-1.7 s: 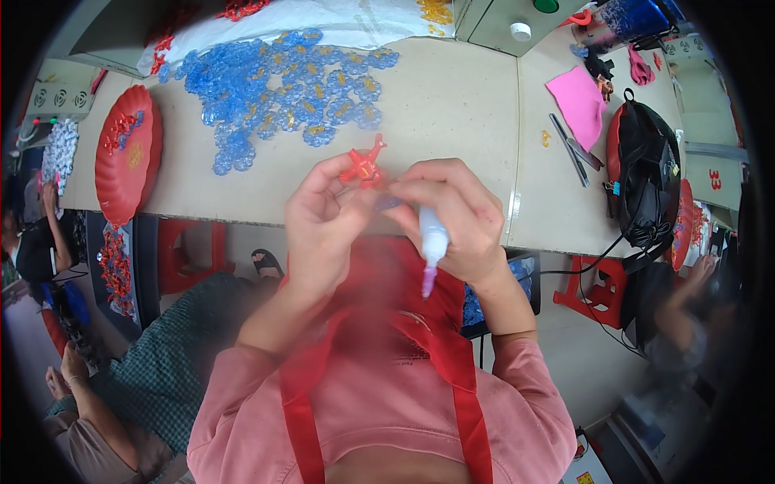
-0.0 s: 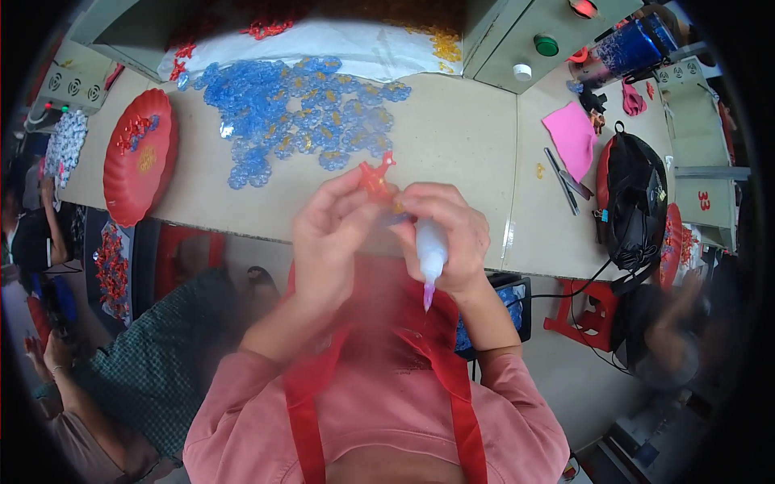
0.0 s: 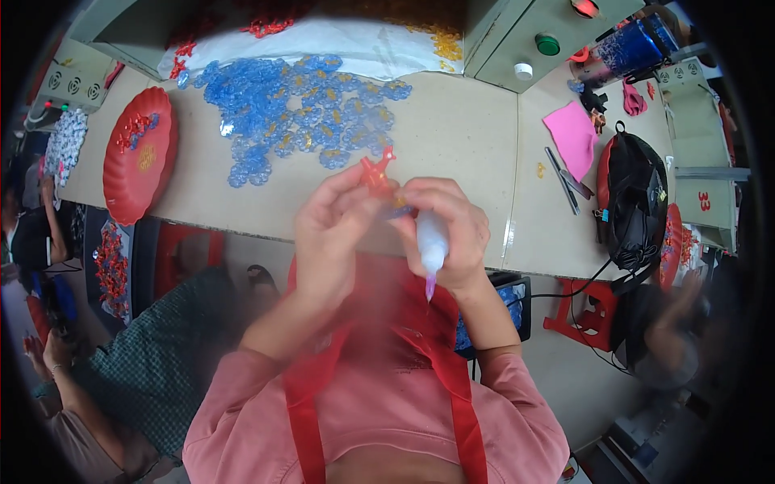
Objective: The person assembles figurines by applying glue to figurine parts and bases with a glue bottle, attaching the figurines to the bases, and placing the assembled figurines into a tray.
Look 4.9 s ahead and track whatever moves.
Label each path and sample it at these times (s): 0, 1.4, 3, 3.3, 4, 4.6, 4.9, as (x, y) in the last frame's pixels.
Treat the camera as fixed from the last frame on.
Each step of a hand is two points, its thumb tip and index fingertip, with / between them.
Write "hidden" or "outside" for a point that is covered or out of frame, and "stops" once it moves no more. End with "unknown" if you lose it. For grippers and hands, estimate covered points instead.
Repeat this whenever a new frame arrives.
glue bottle with purple nozzle: (432, 244) (443, 232) (443, 236) (443, 236) (444, 230) (444, 234) (438, 215)
red figurine: (377, 174) (392, 174) (391, 177) (392, 176) (392, 173) (393, 172) (382, 161)
blue base with gold piece: (398, 211) (406, 206) (405, 211) (405, 211) (404, 207) (405, 208) (396, 195)
left hand: (371, 201)/(367, 164) (379, 197)/(379, 163) (376, 201)/(375, 163) (377, 200)/(375, 162) (377, 197)/(376, 160) (376, 196)/(376, 161) (370, 182)/(369, 151)
right hand: (394, 213)/(409, 197) (401, 210)/(427, 187) (398, 213)/(427, 192) (399, 213)/(429, 191) (399, 209)/(427, 188) (397, 213)/(427, 189) (397, 199)/(425, 171)

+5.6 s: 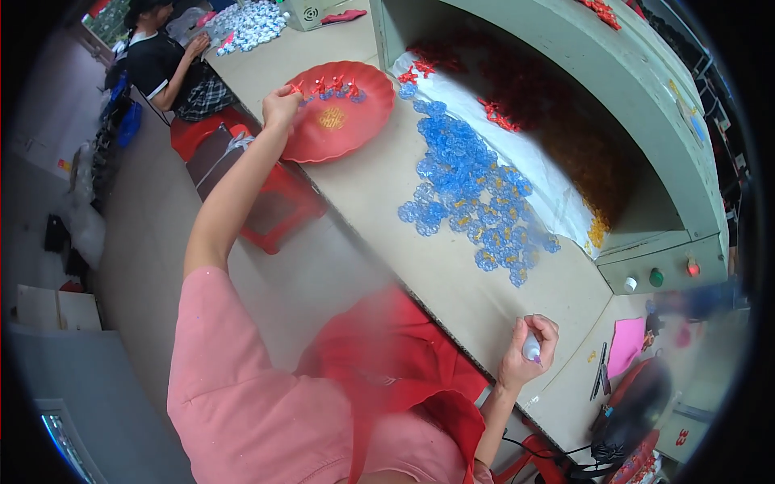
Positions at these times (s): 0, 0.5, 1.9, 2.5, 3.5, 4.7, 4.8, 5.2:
glue bottle with purple nozzle: (532, 347) (532, 355) (529, 366) (548, 325) (535, 372) (508, 379) (508, 378) (514, 382)
red figurine: hidden hidden (508, 102) (528, 290) (504, 293) stops
left hand: (301, 92)/(290, 86) (304, 100)/(288, 89) (481, 85)/(485, 83) (513, 285)/(526, 262) (498, 275)/(510, 276) (500, 289)/(507, 273) stops
right hand: (523, 322)/(535, 321) (524, 329)/(532, 328) (519, 339)/(527, 340) (528, 307)/(527, 300) (523, 366)/(549, 354) (496, 365)/(522, 354) (496, 365)/(522, 354) (502, 368)/(527, 359)

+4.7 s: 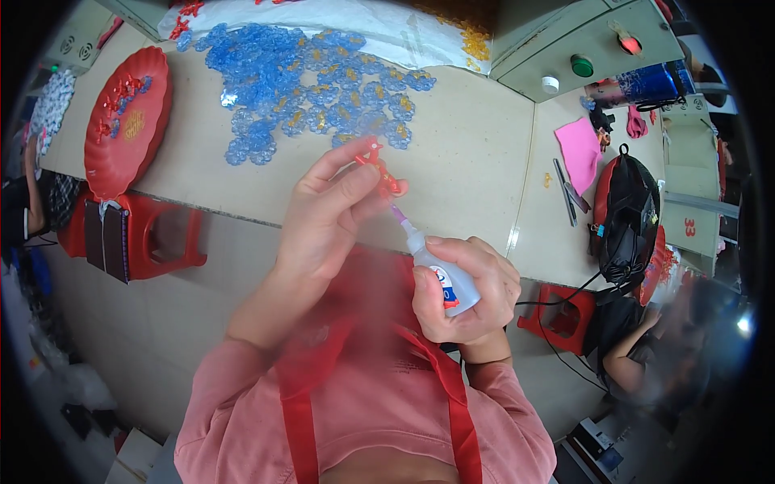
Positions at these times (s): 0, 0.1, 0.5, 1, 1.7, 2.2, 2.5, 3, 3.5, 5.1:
glue bottle with purple nozzle: (443, 277) (444, 276) (454, 276) (456, 277) (456, 270) (488, 135) (465, 77) (437, 77) (486, 121) (485, 236)
red figurine: (381, 173) (382, 173) (384, 173) (383, 174) (385, 171) (340, 142) (312, 143) (323, 144) (348, 154) (408, 192)
blue base with gold piece: (420, 80) (420, 80) (420, 80) (420, 80) (420, 80) (420, 80) (420, 80) (418, 80) (450, 110) (433, 231)
left hand: (368, 170)/(373, 144) (368, 171)/(373, 144) (365, 165)/(373, 146) (360, 162)/(371, 146) (362, 163)/(377, 146) (321, 147)/(340, 134) (291, 151)/(312, 136) (298, 151)/(321, 137) (327, 158)/(348, 146) (392, 205)/(403, 174)
right hand: (421, 264)/(441, 240) (421, 264)/(441, 239) (431, 264)/(453, 242) (432, 264)/(455, 244) (431, 253)/(454, 233) (463, 134)/(465, 119) (451, 79)/(455, 72) (426, 89)/(427, 75) (462, 118)/(472, 98) (431, 240)/(447, 225)

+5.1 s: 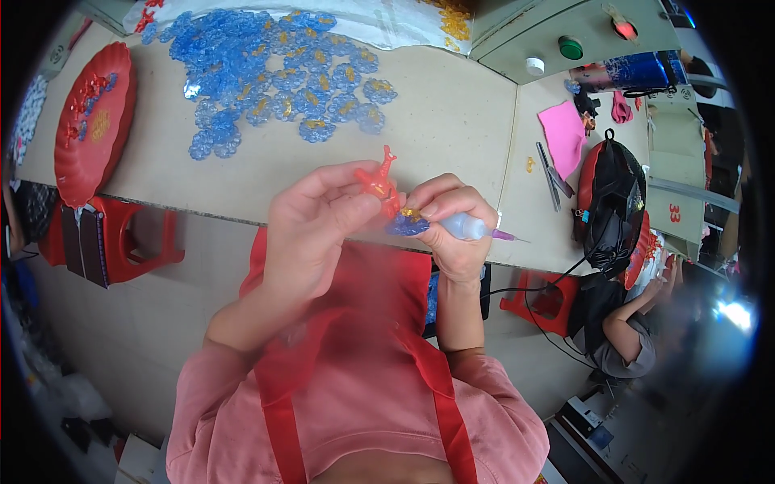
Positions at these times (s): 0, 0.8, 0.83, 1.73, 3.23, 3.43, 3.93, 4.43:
glue bottle with purple nozzle: (465, 226) (446, 258) (446, 259) (435, 247) (429, 230) (425, 234) (414, 214) (424, 227)
red figurine: (380, 181) (376, 189) (376, 189) (368, 179) (364, 170) (362, 171) (359, 160) (357, 171)
blue base with gold piece: (408, 224) (396, 230) (396, 230) (387, 221) (380, 208) (378, 211) (377, 194) (377, 212)
left hand: (362, 197)/(374, 162) (359, 203)/(367, 170) (358, 203)/(367, 171) (358, 201)/(362, 181) (362, 187)/(361, 164) (360, 193)/(357, 167) (352, 182)/(351, 154) (345, 198)/(343, 158)
right hand: (407, 232)/(424, 215) (405, 226)/(406, 221) (405, 226)/(407, 221) (397, 214)/(403, 206) (396, 206)/(403, 200) (395, 209)/(397, 205) (370, 202)/(390, 180) (377, 209)/(404, 188)

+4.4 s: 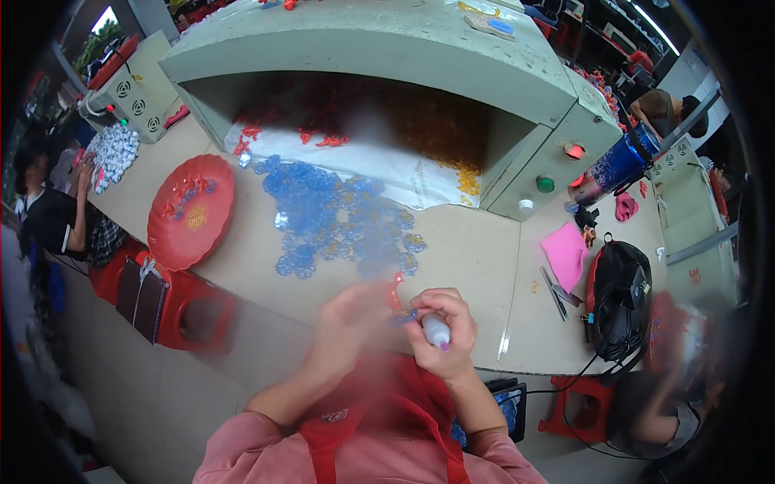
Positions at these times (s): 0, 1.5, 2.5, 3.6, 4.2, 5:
glue bottle with purple nozzle: (436, 330) (521, 363) (411, 333) (364, 310) (366, 328) (424, 308)
red figurine: (394, 294) (493, 303) (382, 274) (339, 262) (339, 275) (183, 200)
blue base with gold piece: (403, 318) (468, 318) (408, 305) (381, 299) (383, 301) (248, 236)
left hand: (385, 311)/(385, 285) (479, 324)/(490, 289) (373, 292)/(384, 253) (327, 282)/(334, 251) (324, 297)/(329, 261) (188, 206)/(175, 201)
right hand: (405, 319)/(421, 303) (500, 335)/(528, 335) (393, 304)/(403, 302) (350, 288)/(353, 279) (348, 309)/(350, 301) (400, 295)/(406, 277)

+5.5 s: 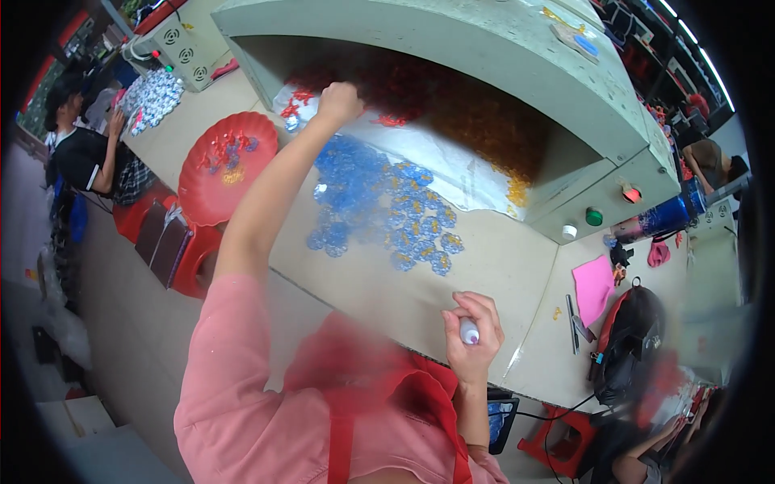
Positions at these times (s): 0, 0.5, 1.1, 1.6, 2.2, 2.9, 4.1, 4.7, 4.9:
glue bottle with purple nozzle: (469, 330) (480, 311) (491, 323) (475, 374) (473, 371) (480, 371) (450, 268) (489, 301) (489, 334)
red figurine: hidden (442, 237) (450, 270) (445, 276) (445, 280) (443, 276) (376, 231) (416, 258) (432, 269)
blue base with gold piece: (440, 263) (440, 263) hidden hidden hidden hidden (438, 258) (474, 285) (461, 316)
left hand: (358, 98)/(356, 89) (431, 218)/(442, 218) (439, 266)/(455, 260) (436, 278)/(443, 251) (436, 287)/(444, 260) (429, 276)/(440, 257) (359, 228)/(373, 227) (402, 255)/(416, 251) (419, 269)/(433, 260)
right hand: (449, 313)/(460, 299) (459, 298)/(474, 278) (472, 319)/(493, 300) (464, 362)/(484, 349) (462, 359)/(479, 346) (471, 361)/(488, 346) (441, 272)/(455, 262) (472, 294)/(481, 284) (463, 325)/(467, 312)

